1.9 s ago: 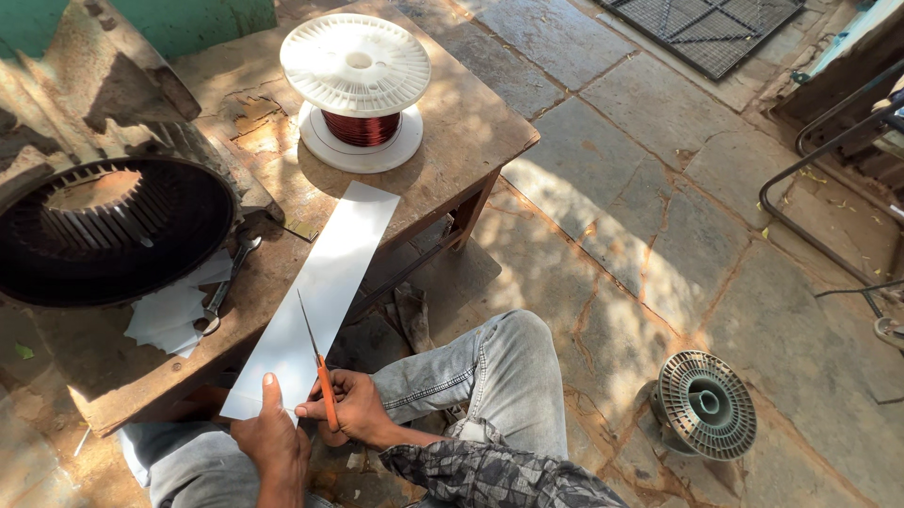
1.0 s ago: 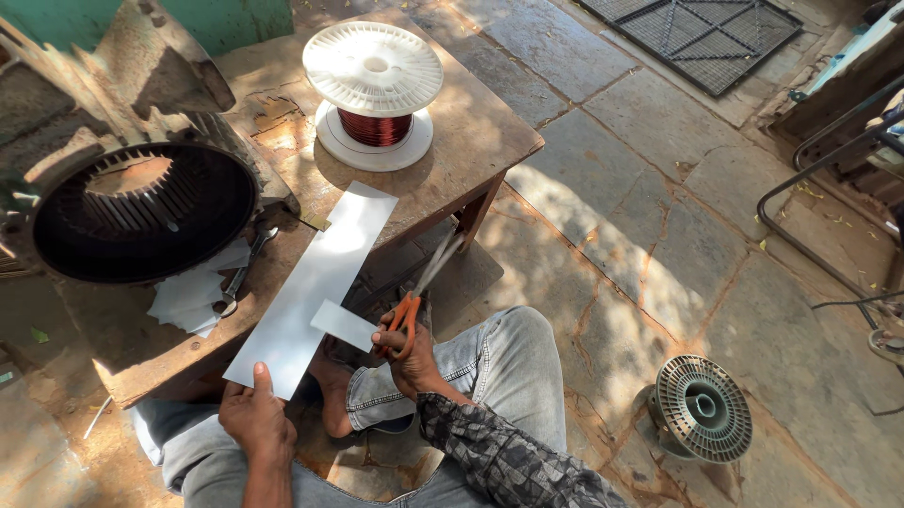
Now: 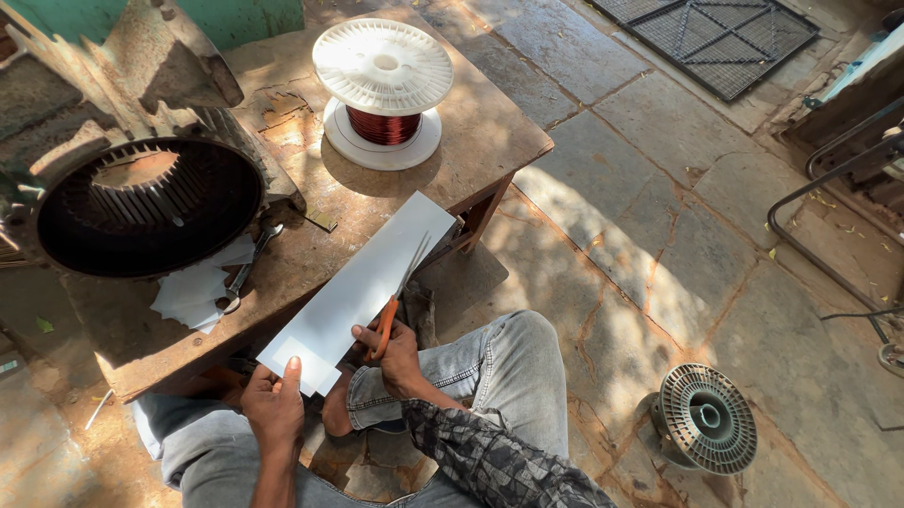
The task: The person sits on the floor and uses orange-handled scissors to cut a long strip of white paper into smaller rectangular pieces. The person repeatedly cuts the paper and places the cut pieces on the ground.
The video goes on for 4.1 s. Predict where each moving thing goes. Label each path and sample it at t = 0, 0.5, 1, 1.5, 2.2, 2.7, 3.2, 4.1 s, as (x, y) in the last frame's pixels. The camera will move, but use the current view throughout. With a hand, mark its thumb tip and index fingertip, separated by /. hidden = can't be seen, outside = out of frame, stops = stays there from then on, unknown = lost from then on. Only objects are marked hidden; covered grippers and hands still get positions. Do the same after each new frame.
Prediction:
orange-handled scissors: (394, 302) (395, 301) (388, 299) (384, 308) (386, 309) (385, 307) (383, 309) (383, 335)
small white paper rectangle: (308, 367) (311, 374) (298, 372) (284, 383) (284, 374) stops
left hand: (296, 360)/(295, 364) (293, 361)/(279, 356) (292, 370)/(276, 361) (277, 386)/(274, 365) (284, 388)/(264, 363) stops
right hand: (358, 329)/(369, 329) (359, 327)/(368, 328) (360, 321)/(359, 325) (354, 333)/(362, 331) (356, 335)/(364, 332) (357, 334)/(364, 331) (355, 334)/(364, 331) (374, 356)/(372, 369)

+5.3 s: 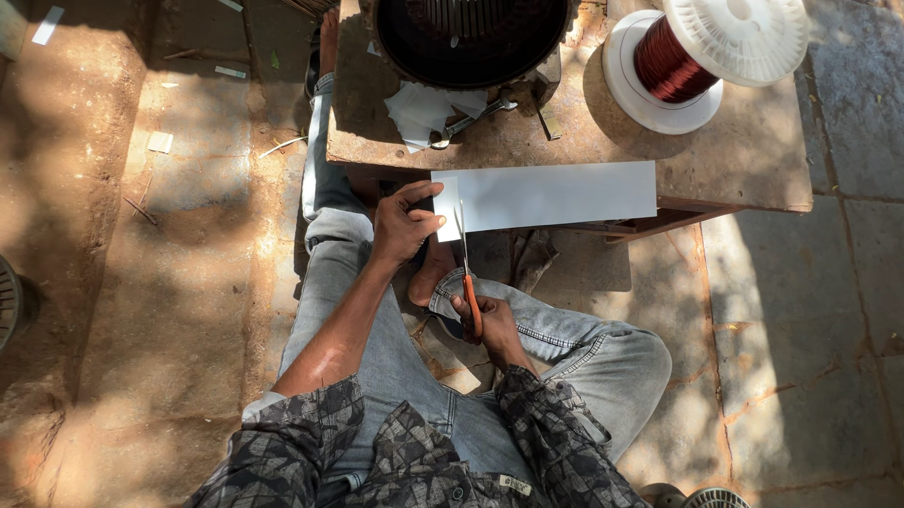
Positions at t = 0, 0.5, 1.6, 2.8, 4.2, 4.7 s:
orange-handled scissors: (468, 282) (469, 281) (467, 275) (472, 267) (610, 205) (447, 266)
long white paper strip: (545, 195) (545, 195) (546, 200) (514, 204) (679, 75) (483, 174)
small white paper rectangle: (446, 209) (446, 212) (448, 216) (426, 213) (629, 99) (409, 220)
small white paper piece: hidden hidden hidden hidden (572, 20) (351, 210)
left hand: (441, 220)/(439, 191) (440, 222)/(437, 192) (441, 227)/(440, 197) (417, 221)/(417, 190) (639, 64)/(644, 17) (401, 210)/(386, 194)
right hand: (454, 298)/(466, 318) (455, 297)/(468, 318) (453, 293)/(464, 311) (455, 285)/(464, 304) (575, 233)/(572, 247) (429, 293)/(447, 305)

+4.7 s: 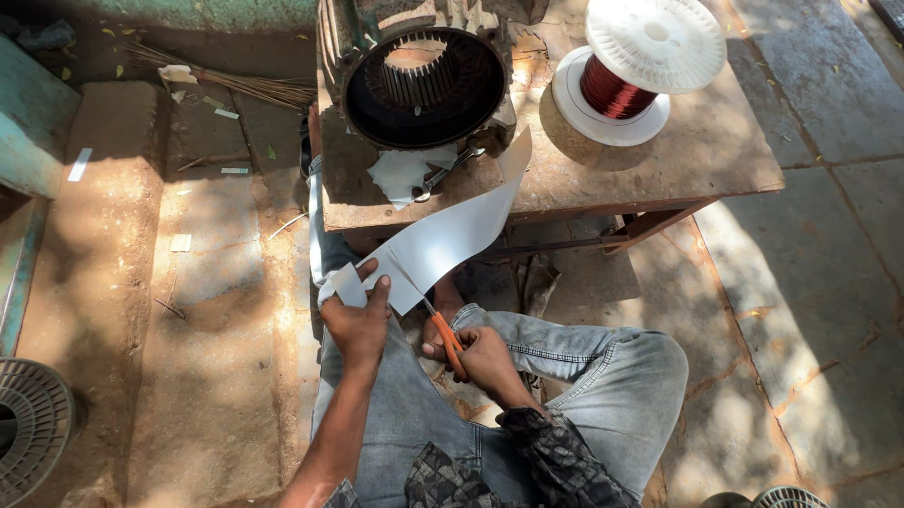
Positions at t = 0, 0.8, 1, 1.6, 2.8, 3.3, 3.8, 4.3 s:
orange-handled scissors: (438, 322) (442, 322) (481, 337) (554, 218) (433, 355) (427, 352) (417, 350) (408, 327)
small white paper rectangle: (395, 286) (392, 280) (378, 282) (400, 300) (368, 278) (369, 283) (365, 287) (370, 290)
left hand: (387, 279)/(372, 268) (380, 273)/(367, 259) (380, 268)/(366, 258) (401, 291)/(385, 275) (370, 278)/(354, 260) (371, 286)/(357, 264) (368, 291)/(352, 269) (374, 295)/(358, 273)
right hand: (424, 349)/(444, 359) (432, 353)/(441, 359) (472, 355)/(464, 359) (524, 213)/(527, 219) (435, 376)/(443, 395) (426, 373)/(442, 395) (415, 368)/(429, 391) (404, 348)/(419, 369)

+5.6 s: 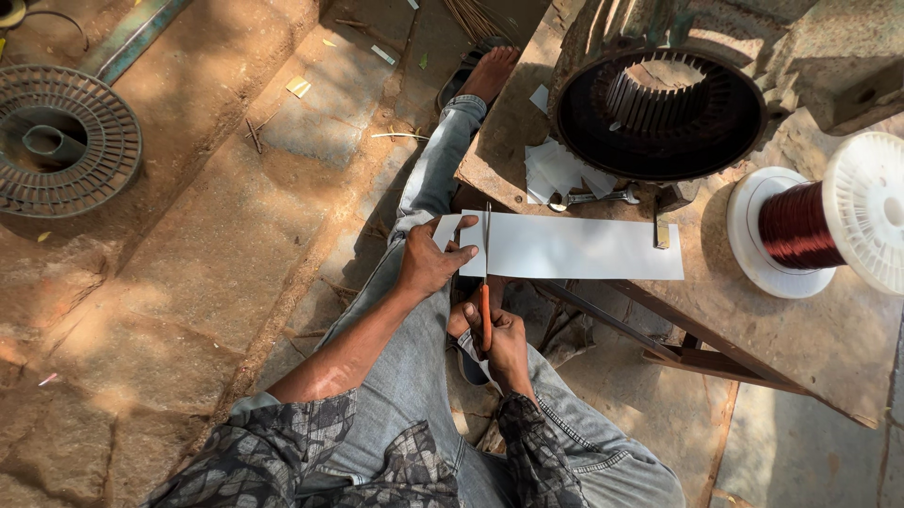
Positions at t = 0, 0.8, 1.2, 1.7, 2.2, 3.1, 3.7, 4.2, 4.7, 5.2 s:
orange-handled scissors: (484, 288) (488, 284) (490, 283) (508, 281) (542, 288) (590, 317) (590, 323) (588, 320) (587, 317) (580, 299)
long white paper strip: (571, 247) (575, 248) (578, 251) (623, 242) (623, 242) (623, 242) (623, 242) (623, 242) (623, 242) (629, 249)
small white paper rectangle: (473, 247) (476, 249) (479, 252) (479, 236) (484, 215) hidden hidden (483, 248) (487, 265) (534, 271)
small white paper piece: (446, 231) (451, 233) (452, 236) (449, 223) (453, 199) hidden hidden hidden hidden hidden
left hand: (474, 250)/(471, 221) (477, 254)/(474, 225) (479, 257)/(477, 227) (470, 234)/(474, 210) (482, 214)/(473, 187) (526, 132)/(511, 126) (538, 139)/(526, 136) (484, 198)/(514, 228) (492, 243)/(497, 245) (521, 252)/(526, 258)
right hand: (468, 306)/(472, 328) (472, 298)/(477, 323) (471, 294)/(476, 319) (502, 294)/(482, 307) (548, 312)/(530, 287) (569, 323)/(552, 331) (572, 323)/(554, 335) (567, 319)/(551, 330) (564, 319)/(549, 331) (555, 301)/(549, 312)

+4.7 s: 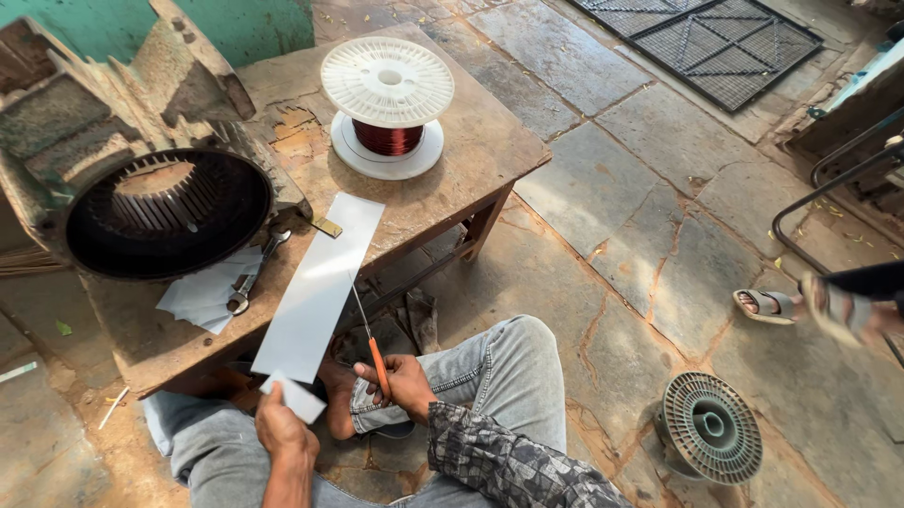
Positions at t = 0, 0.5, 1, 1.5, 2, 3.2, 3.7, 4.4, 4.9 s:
orange-handled scissors: (373, 343) (360, 337) (363, 328) (328, 340) (293, 359) (299, 355) stops
long white paper strip: (321, 286) (328, 283) (293, 290) (286, 299) (284, 308) stops
small white paper rectangle: (294, 398) (315, 363) (324, 347) (290, 361) (253, 382) stops
left hand: (273, 386)/(283, 377) (293, 365)/(305, 360) (279, 370)/(265, 359) (252, 376)/(220, 368) (243, 375)/(248, 376) (239, 381)/(244, 384) stops
right hand: (360, 367)/(371, 380) (345, 364)/(359, 368) (341, 362)/(343, 362) (306, 374)/(315, 374) (274, 391)/(286, 396) (277, 394)/(288, 386) stops

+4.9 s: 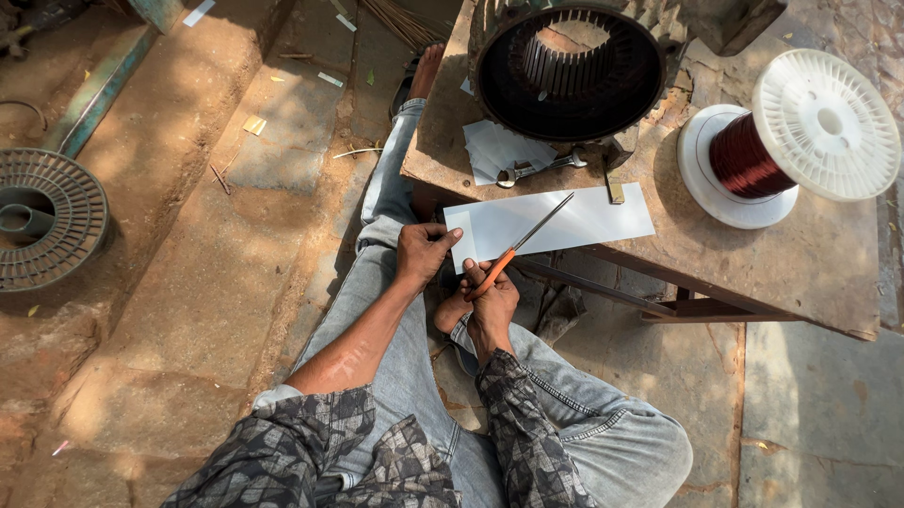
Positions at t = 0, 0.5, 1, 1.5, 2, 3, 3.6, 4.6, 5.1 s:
orange-handled scissors: (510, 254) (526, 281) (510, 345) (504, 339) (504, 339) (503, 337) (492, 331) (487, 317) (490, 316)
long white paper strip: (549, 222) (549, 226) (554, 227) (553, 224) (555, 225) (556, 226) (557, 237) stops
right hand: (471, 264)/(478, 266) (506, 295)/(497, 300) (506, 361)/(502, 379) (497, 357)/(502, 379) (496, 356)/(498, 376) (495, 354)/(501, 376) (483, 349)/(493, 371) (476, 333)/(484, 357) (475, 335)/(486, 357)

